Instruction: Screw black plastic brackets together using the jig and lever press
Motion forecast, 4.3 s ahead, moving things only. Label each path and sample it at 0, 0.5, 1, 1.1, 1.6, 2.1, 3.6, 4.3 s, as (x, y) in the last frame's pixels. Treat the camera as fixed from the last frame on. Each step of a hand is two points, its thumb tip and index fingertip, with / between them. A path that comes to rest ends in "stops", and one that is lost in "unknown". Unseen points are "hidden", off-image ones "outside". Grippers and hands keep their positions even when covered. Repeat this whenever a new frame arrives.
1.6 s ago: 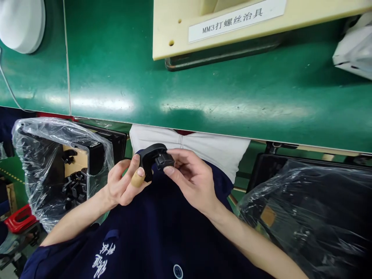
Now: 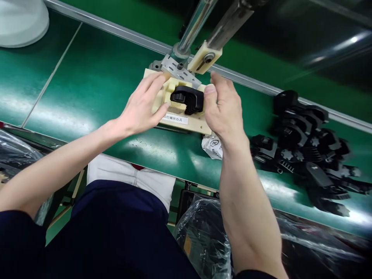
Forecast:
black curved plastic bracket: (191, 97) (186, 107) (184, 111) stops
black ribbed plastic clamp piece: (178, 98) (174, 106) (173, 112) stops
small metal screw: hidden hidden hidden hidden (246, 150) (195, 163) (190, 109) (185, 90)
left hand: (171, 105)/(174, 80) (177, 122)/(175, 76) (177, 127)/(172, 84) (177, 126)/(173, 86) (165, 156)/(182, 141) (185, 169)/(190, 156) (163, 119)/(172, 104) (194, 85)/(195, 62)
right hand: (202, 85)/(196, 81) (204, 99)/(191, 95) (224, 144)/(223, 145) (222, 144)/(221, 147) (249, 146)/(250, 146) (197, 162)/(196, 161) (191, 111)/(186, 114) (188, 90)/(179, 91)

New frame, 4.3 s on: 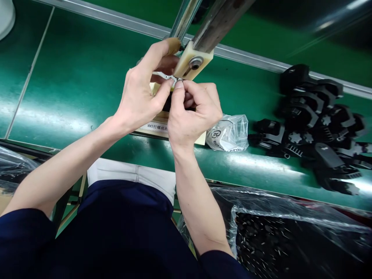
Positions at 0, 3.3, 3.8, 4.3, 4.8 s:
black curved plastic bracket: (169, 101) (169, 101) (212, 95) (174, 172) (178, 173)
black ribbed plastic clamp piece: (167, 107) (167, 107) (185, 96) (160, 177) hidden
small metal screw: (177, 80) hidden hidden (167, 160) (169, 169)
left hand: (186, 73)/(186, 43) (105, 133)/(107, 122) (115, 147)/(118, 137) (126, 166)/(133, 135) (122, 154)/(132, 134)

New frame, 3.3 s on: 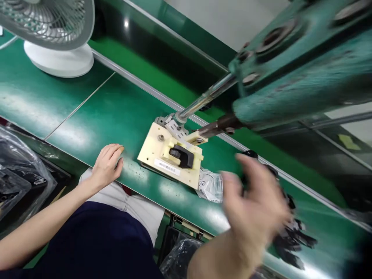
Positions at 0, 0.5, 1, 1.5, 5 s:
black curved plastic bracket: (183, 156) (205, 163) (173, 204) (174, 206) hidden
black ribbed plastic clamp piece: (175, 153) (192, 158) (164, 206) hidden hidden
small metal screw: hidden hidden (170, 193) (169, 201) hidden
left hand: (121, 156)/(126, 149) (131, 172)/(136, 165) (142, 190)/(148, 167) (143, 180)/(149, 167) (47, 196)/(59, 185)

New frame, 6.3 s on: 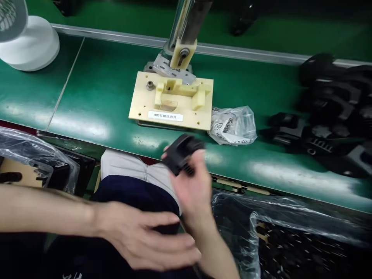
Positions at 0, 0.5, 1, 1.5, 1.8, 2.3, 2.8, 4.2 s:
black curved plastic bracket: (183, 153) (175, 93) (180, 96) stops
black ribbed plastic clamp piece: (143, 156) (167, 99) stops
black box-shaped plastic housing: (244, 20) (244, 20) (262, 30) (280, 42) (292, 49) (269, 79) (229, 76) (229, 76)
left hand: (161, 257)/(180, 254) (146, 209)/(160, 201) (118, 130)/(112, 113) (120, 126)/(117, 114) (121, 129)/(117, 115) (118, 126)/(116, 113) (119, 125)/(120, 115) (144, 147)/(148, 137)
right hand: (196, 144)/(175, 143) (166, 104)/(171, 85) unknown

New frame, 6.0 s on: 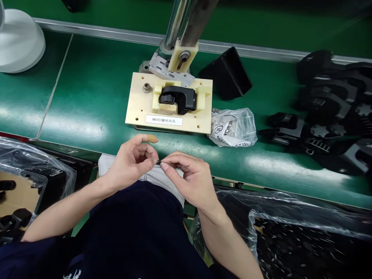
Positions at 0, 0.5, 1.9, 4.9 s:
small metal screw: (159, 163) (186, 97) (176, 75) hidden
left hand: (158, 158)/(157, 140) (156, 113)/(150, 94) (181, 70)/(170, 29) (108, 127)/(109, 119)
right hand: (163, 160)/(161, 165) (186, 103)/(181, 109) (179, 70)/(181, 85) unknown

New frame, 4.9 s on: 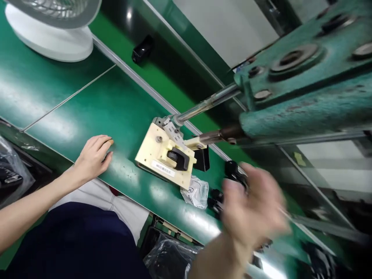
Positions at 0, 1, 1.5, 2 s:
black curved plastic bracket: (180, 158) (166, 230) (161, 230) (172, 224)
black ribbed plastic clamp piece: (172, 156) hidden hidden (157, 212)
left hand: (111, 150)/(115, 143) (161, 220)/(164, 200) (154, 221)/(158, 198) (157, 210)/(160, 194)

